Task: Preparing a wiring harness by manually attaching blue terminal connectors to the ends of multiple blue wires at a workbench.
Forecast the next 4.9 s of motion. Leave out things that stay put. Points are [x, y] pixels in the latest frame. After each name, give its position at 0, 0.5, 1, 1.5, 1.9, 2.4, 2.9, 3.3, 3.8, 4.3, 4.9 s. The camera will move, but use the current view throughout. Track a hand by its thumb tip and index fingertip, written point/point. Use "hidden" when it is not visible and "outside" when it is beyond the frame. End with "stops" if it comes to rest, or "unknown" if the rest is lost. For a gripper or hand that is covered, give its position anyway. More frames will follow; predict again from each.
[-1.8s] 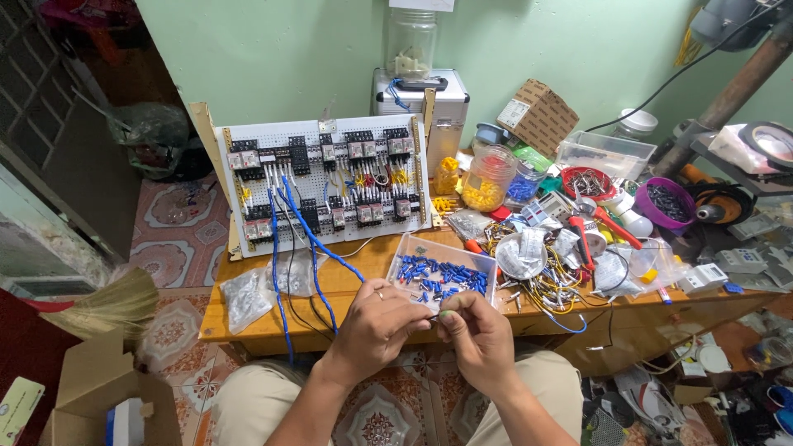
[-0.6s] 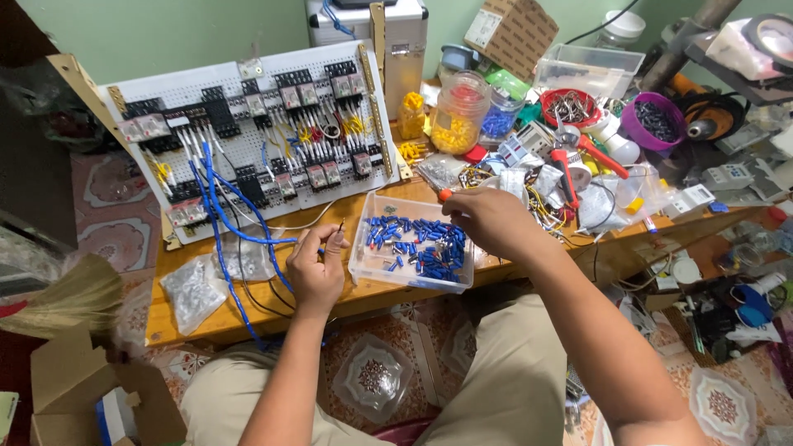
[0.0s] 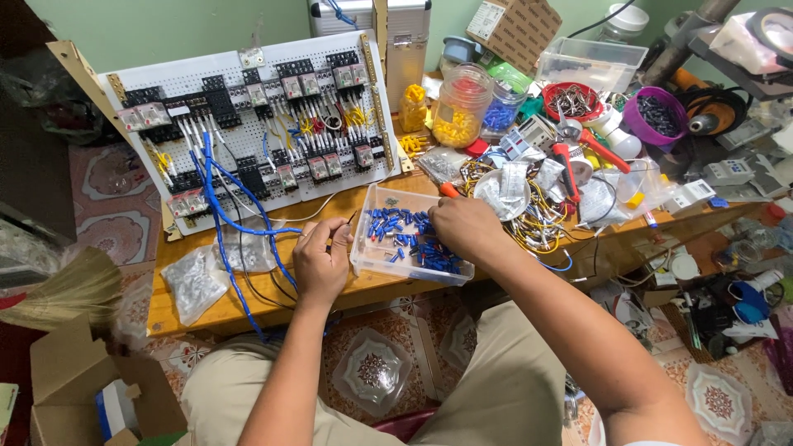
blue cable: [250, 230] [250, 231] [249, 234] [249, 241] [248, 242] [253, 248] [245, 248] [260, 247] [259, 253] [250, 235] [254, 235]
blue terminal connector: hidden [439, 241] [402, 232] [366, 223] [363, 230] [368, 253] [382, 276] [398, 301] [400, 305] hidden hidden
left hand: [344, 223]/[347, 227] [343, 221]/[347, 225] [357, 232]/[358, 230] [357, 234]/[358, 233] [357, 235]/[361, 234] [367, 261]/[367, 242] [365, 288]/[361, 268] [379, 304]/[387, 301] [388, 321]/[394, 308] [341, 230]/[344, 229] [356, 239]/[357, 234]
right hand: [444, 218]/[442, 224] [440, 234]/[436, 229] [394, 229]/[387, 218] [378, 227]/[370, 216] [373, 227]/[366, 223] [376, 253]/[370, 248] [405, 279]/[409, 265] [410, 310]/[418, 299] [413, 310]/[418, 296] [462, 211]/[454, 201] [427, 235]/[421, 228]

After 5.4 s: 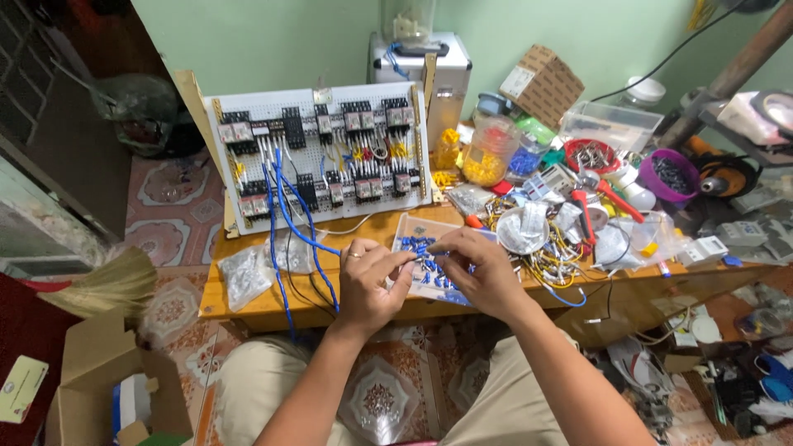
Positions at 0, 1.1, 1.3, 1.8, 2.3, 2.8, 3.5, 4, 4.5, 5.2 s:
blue cable: [307, 240] [317, 233] [319, 228] [302, 232] [301, 234] [298, 235] [308, 234] [305, 237] [311, 232] [306, 228]
left hand: [411, 262]/[415, 259] [408, 268]/[410, 263] [414, 273]/[409, 253] [388, 245]/[390, 243] [383, 240]/[383, 240] [384, 240]/[383, 239] [418, 262]/[419, 261] [415, 261]/[416, 258] [422, 270]/[423, 247] [403, 253]/[402, 253]
right hand: [437, 258]/[430, 250] [434, 258]/[430, 250] [433, 257]/[429, 250] [481, 218]/[481, 211] [483, 252]/[480, 255] [475, 260]/[476, 261] [452, 253]/[444, 239] [446, 254]/[435, 243] [429, 264]/[426, 256] [473, 226]/[469, 214]

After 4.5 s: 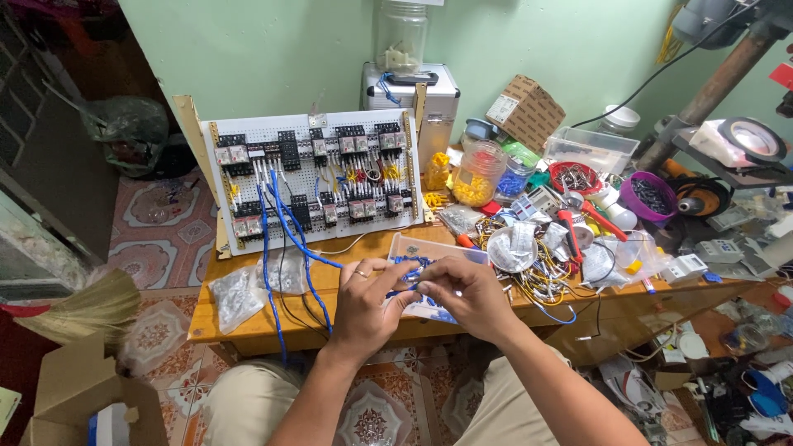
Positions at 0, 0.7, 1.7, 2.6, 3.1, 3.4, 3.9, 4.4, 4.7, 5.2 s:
blue cable: [306, 251] [300, 248] [296, 255] [293, 251] [292, 262] [297, 262] [298, 262] [299, 262] [300, 259] [305, 255]
blue terminal connector: hidden hidden hidden hidden hidden [415, 284] [415, 291] [410, 302] [411, 305] [415, 306]
left hand: [416, 289]/[417, 266] [396, 273]/[396, 272] [369, 261]/[372, 263] [371, 262]/[371, 262] [392, 277]/[393, 274] [407, 290]/[409, 289] [407, 298]/[411, 296] [406, 309]/[408, 298] [407, 315]/[406, 303] [408, 319]/[412, 299]
right hand: [423, 283]/[420, 275] [465, 245]/[461, 234] [479, 268]/[469, 264] [468, 272]/[468, 278] [444, 272]/[440, 265] [425, 287]/[419, 280] [425, 294]/[418, 285] [420, 304]/[413, 299] [419, 309]/[416, 309] [427, 307]/[428, 312]

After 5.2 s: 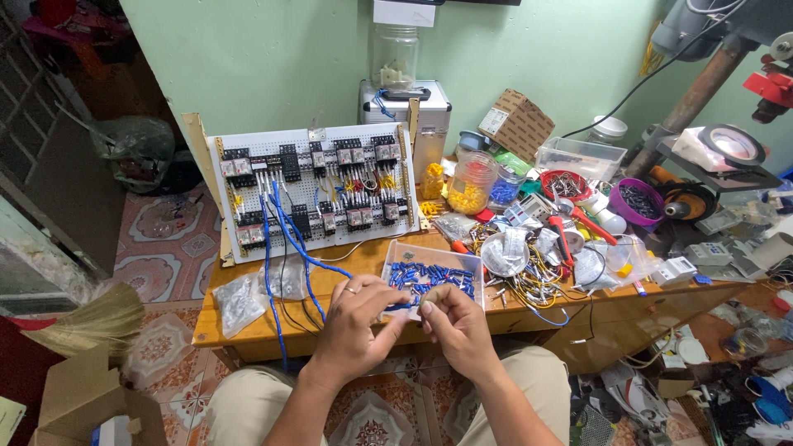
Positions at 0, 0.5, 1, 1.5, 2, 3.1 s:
blue cable: [309, 258] [309, 262] [317, 256] [310, 267] [308, 266] [293, 269]
blue terminal connector: [413, 306] [414, 305] [408, 313] [403, 320] [403, 326] hidden
left hand: [406, 317]/[410, 299] [406, 311]/[407, 300] [406, 318]/[408, 319] [403, 321]/[397, 319] [403, 327]/[388, 330] [338, 352]/[346, 344]
right hand: [424, 306]/[425, 312] [426, 309]/[425, 314] [413, 313]/[413, 314] [411, 322]/[402, 307] [409, 329]/[397, 323] [573, 390]/[564, 380]

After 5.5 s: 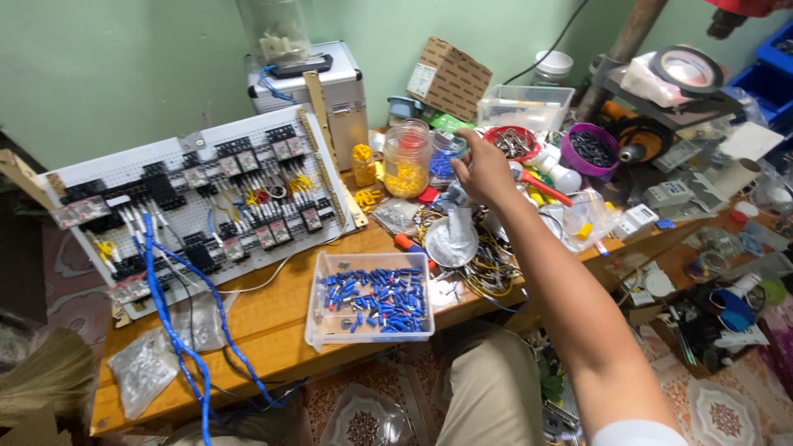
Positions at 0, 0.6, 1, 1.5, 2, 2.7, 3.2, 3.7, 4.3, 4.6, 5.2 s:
blue cable: [169, 327] [169, 327] [169, 327] [169, 327] [169, 327] [169, 327] [169, 327] [169, 327] [179, 342] [207, 333] [235, 330]
clear jar of blue terminal sleeves: [445, 159] [451, 164] outside outside outside outside outside outside outside outside outside
right hand: [454, 164]/[457, 137] [465, 189]/[480, 175] outside outside outside outside outside outside outside outside outside

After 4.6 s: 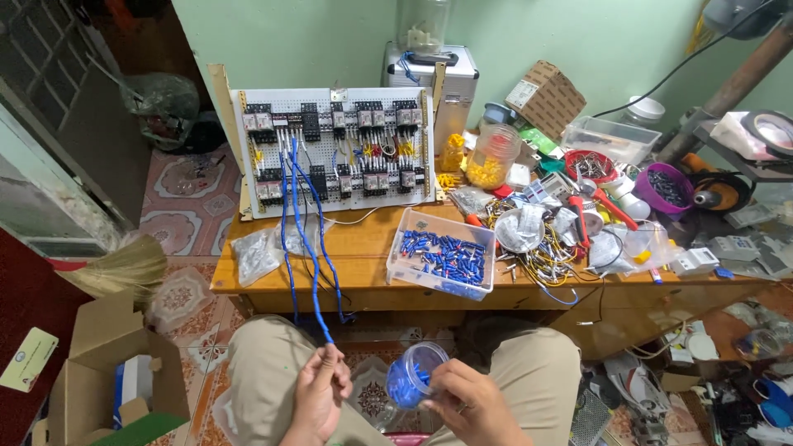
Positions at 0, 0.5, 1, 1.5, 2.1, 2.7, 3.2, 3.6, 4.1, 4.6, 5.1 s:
blue cable: [306, 243] [323, 250] [310, 245] [302, 245] [283, 244] [283, 242] [288, 248] [296, 250] [303, 250] [301, 242] [300, 240]
clear jar of blue terminal sleeves: [415, 375] [405, 381] [366, 381] [361, 362] [335, 356] [315, 379] [317, 369] [313, 362] [326, 360] [322, 368] [323, 369]
left hand: [331, 348]/[337, 359] [353, 340]/[353, 358] [355, 337]/[355, 348] [338, 302]/[337, 306] [310, 309]/[323, 310] [288, 328]/[300, 342] [291, 330]/[299, 351] [296, 325]/[317, 327] [310, 317]/[315, 334] [300, 319]/[304, 348] [304, 324]/[311, 344]
right hand: [422, 404]/[434, 396] [406, 407]/[415, 395] [370, 396]/[374, 385] [367, 381]/[370, 369] [335, 371]/[336, 356] [306, 386]/[308, 366] [282, 269]/[289, 254] [293, 252]/[285, 267] [298, 258]/[295, 269] [294, 252]/[290, 261] [298, 253]/[299, 261]

